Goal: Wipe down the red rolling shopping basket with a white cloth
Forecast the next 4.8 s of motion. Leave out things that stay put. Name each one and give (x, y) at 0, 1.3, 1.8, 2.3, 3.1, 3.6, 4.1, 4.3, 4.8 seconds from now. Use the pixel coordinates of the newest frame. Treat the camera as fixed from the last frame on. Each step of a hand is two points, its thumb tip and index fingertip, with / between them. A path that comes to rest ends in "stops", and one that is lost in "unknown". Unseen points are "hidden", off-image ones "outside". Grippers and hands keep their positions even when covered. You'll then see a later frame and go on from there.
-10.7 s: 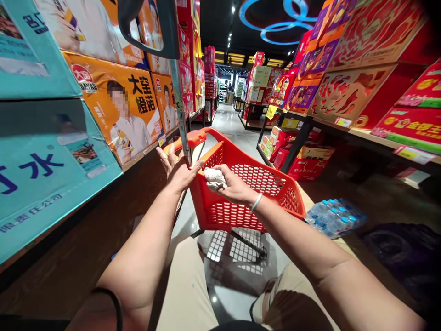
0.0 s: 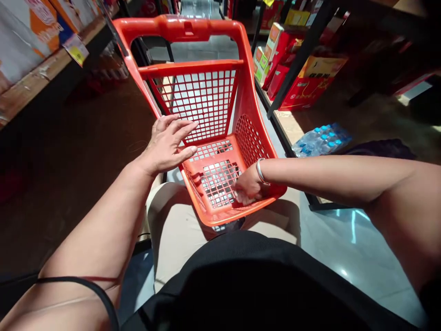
red rolling shopping basket: (207, 133) (213, 130) (211, 142) (210, 146) (211, 142) (225, 114) (220, 109) (222, 116) (228, 119)
white cloth: (238, 195) (184, 150) (180, 144) (203, 192) (243, 173) (248, 133) (253, 102) (264, 109) (273, 103)
left hand: (195, 149)/(198, 126) (195, 156)/(185, 109) (191, 151)/(177, 110) (185, 143)/(171, 106) (177, 137)/(163, 110) (238, 157)/(228, 137) (179, 131)/(152, 95) (175, 120)/(142, 71) (173, 121)/(160, 77)
right hand: (254, 198)/(233, 194) (183, 159)/(174, 148) (183, 157)/(178, 156) (217, 201)/(198, 192) (246, 181)/(242, 166) unknown

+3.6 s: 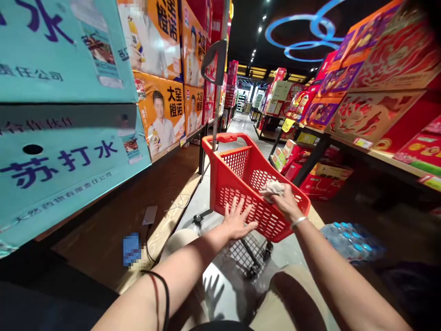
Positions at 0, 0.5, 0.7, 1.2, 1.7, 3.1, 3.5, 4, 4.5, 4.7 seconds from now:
white cloth: (267, 206) (273, 185) (281, 191) (288, 189) (251, 176) (241, 192) (263, 200) (244, 192) (261, 196) (248, 192)
left hand: (257, 224)/(250, 205) (219, 191)/(213, 169) (221, 185)/(217, 161) (223, 187)/(225, 167) (220, 194)/(222, 172) (221, 192)/(217, 182) (216, 191)/(214, 182) (217, 192)/(217, 182) (231, 197)/(237, 175) (234, 200)/(240, 181)

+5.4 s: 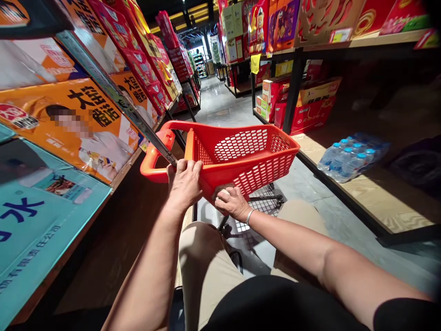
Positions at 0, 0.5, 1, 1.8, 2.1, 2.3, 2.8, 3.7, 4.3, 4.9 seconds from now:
red rolling shopping basket: (226, 164) (223, 165) (222, 167) (219, 164) (218, 165) (218, 166) (217, 167) (217, 164) (217, 162) (210, 154)
white cloth: (220, 195) (217, 205) (228, 179) (241, 161) (291, 147) (268, 154) (248, 184) (260, 179) (258, 154) (268, 140)
left hand: (197, 183)/(202, 165) (201, 175)/(205, 164) (206, 181)/(204, 163) (223, 179)/(221, 165) (226, 178)/(221, 165) (225, 178)/(222, 165) (222, 179)/(222, 166) (220, 177)/(221, 163) (222, 173)/(221, 161) (212, 159)/(207, 154)
right hand: (219, 204)/(216, 205) (216, 216)/(217, 218) (228, 190)/(220, 191) (244, 171)/(237, 169) (285, 154)/(284, 144) (266, 162)/(264, 150) (252, 184)/(243, 180) (267, 184)/(259, 173) (265, 161)/(255, 149) (268, 146)/(263, 138)

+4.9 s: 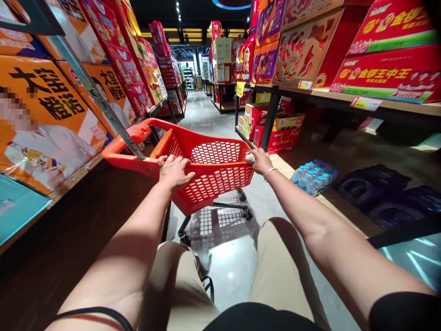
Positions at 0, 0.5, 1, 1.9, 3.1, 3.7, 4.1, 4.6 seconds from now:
white cloth: (250, 158) (235, 165) (236, 170) (229, 173) (242, 174) (239, 175) (235, 177) (235, 176)
left hand: (194, 172)/(190, 166) (193, 173)/(191, 163) (216, 174)/(215, 166) (215, 177)/(216, 171) (224, 179)/(228, 164) (217, 181)/(223, 168) (216, 182)/(222, 171) (215, 185)/(221, 175)
right hand: (250, 164)/(245, 155) (235, 170)/(227, 166) (235, 176)/(229, 172) (232, 179)/(224, 176) (240, 184)/(234, 175) (242, 184)/(233, 173) (237, 181)/(228, 177) (238, 181)/(229, 176)

